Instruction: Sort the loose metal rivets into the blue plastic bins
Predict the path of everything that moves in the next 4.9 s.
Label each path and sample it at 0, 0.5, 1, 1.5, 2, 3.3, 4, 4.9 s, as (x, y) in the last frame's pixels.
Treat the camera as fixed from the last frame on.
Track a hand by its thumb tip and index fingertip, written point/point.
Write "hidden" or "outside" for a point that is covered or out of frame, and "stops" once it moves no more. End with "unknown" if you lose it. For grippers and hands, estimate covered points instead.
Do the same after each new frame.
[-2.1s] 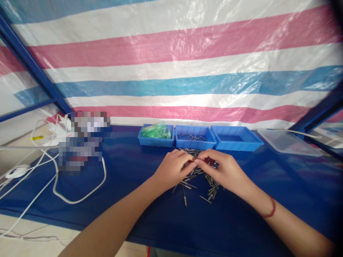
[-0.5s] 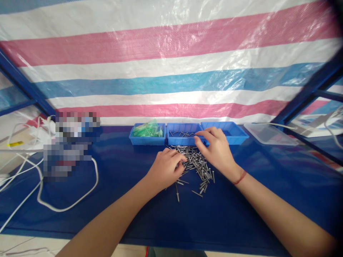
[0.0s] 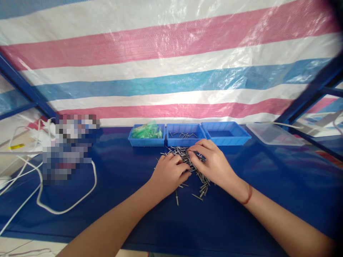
metal rivet: hidden hidden hidden hidden (183, 153) (193, 138) hidden hidden
left hand: (190, 173)/(188, 171) (188, 170)/(185, 169) (192, 172)/(187, 168) (190, 172)/(187, 171) (179, 154)/(180, 157) (181, 155)/(181, 148) (194, 180)/(194, 181) (188, 159)/(190, 159)
right hand: (191, 153)/(187, 153) (189, 156)/(186, 157) (188, 157)/(186, 159) (189, 156)/(186, 159) (186, 154)/(186, 157) (197, 143)/(195, 142) (197, 149)/(194, 149) (189, 153)/(188, 157)

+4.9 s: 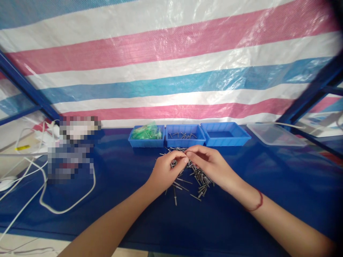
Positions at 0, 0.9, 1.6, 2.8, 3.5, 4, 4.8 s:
left hand: (186, 160)/(188, 160) (183, 158)/(182, 159) (206, 198)/(208, 186) (188, 171)/(192, 170) (182, 156)/(182, 154) (183, 159)/(185, 154) (184, 156)/(186, 158)
right hand: (187, 153)/(186, 158) (186, 156)/(182, 156) (195, 139)/(195, 132) (190, 154)/(186, 154) (184, 160)/(180, 156) (187, 155)/(184, 155) (186, 156)/(186, 154)

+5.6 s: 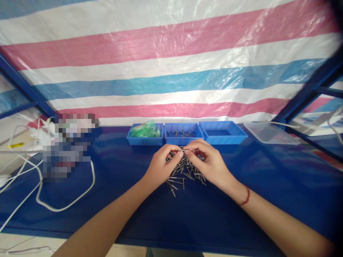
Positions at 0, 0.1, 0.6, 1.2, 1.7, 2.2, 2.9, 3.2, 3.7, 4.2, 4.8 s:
metal rivet: hidden hidden hidden hidden (180, 152) (182, 150) (182, 149) (186, 131) hidden hidden hidden
left hand: (182, 154)/(183, 154) (180, 153)/(181, 153) (197, 182)/(200, 174) (194, 179)/(189, 176) (177, 151)/(180, 154) (182, 154)/(181, 154) (180, 153)/(182, 152) (181, 156)/(183, 152) (203, 189)/(206, 181) (198, 180)/(198, 180) (201, 190)/(201, 187)
right hand: (187, 153)/(184, 152) (186, 153)/(183, 153) (195, 135)/(196, 130) (191, 148)/(187, 144) (183, 157)/(179, 158) (183, 154)/(182, 160) (184, 152)/(187, 154) (189, 136)/(189, 134) (191, 142)/(188, 136) (191, 147)/(187, 144) (190, 149)/(186, 146)

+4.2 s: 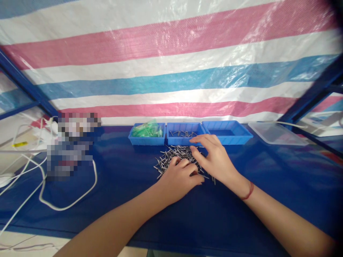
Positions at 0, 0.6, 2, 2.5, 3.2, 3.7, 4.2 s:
left hand: (200, 181)/(200, 181) (204, 192)/(204, 188) (187, 165)/(188, 167) (182, 154)/(184, 150) (181, 153)/(183, 153) (183, 157)/(185, 155) (176, 162)/(186, 157)
right hand: (193, 147)/(190, 144) (193, 149)/(188, 146) (188, 153)/(191, 162) (186, 157)/(183, 163) (184, 156)/(182, 158) (188, 150)/(189, 152) (199, 141)/(197, 137)

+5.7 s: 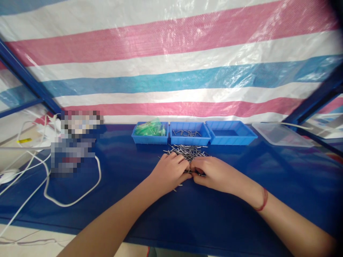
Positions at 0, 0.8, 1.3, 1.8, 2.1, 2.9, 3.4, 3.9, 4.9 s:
left hand: (192, 177)/(186, 172) (190, 156)/(191, 155) (187, 155)/(188, 151) (188, 171)/(192, 173) (190, 177)/(192, 175) (194, 166)/(192, 168) (192, 157)/(191, 157) (195, 159)/(195, 160) (188, 156)/(190, 154)
right hand: (197, 175)/(199, 178) (192, 157)/(194, 165) (195, 147)/(198, 150) (202, 141)/(201, 141) (204, 175)/(207, 177) (197, 170)/(198, 171) (193, 159)/(190, 156) (194, 158)/(191, 156) (192, 154)/(192, 155)

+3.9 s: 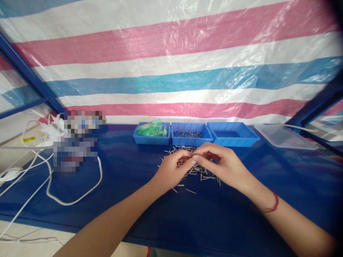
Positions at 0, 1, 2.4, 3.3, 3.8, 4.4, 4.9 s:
left hand: (196, 160)/(197, 161) (190, 157)/(192, 155) (210, 186)/(208, 179) (189, 156)/(190, 156) (192, 158)/(192, 157) (187, 153)/(187, 152) (199, 175)/(202, 171)
right hand: (195, 158)/(193, 157) (194, 155)/(194, 156) (201, 144)/(199, 141) (192, 155)/(191, 154) (193, 155)/(193, 156) (195, 151)/(191, 152) (202, 138)/(202, 132)

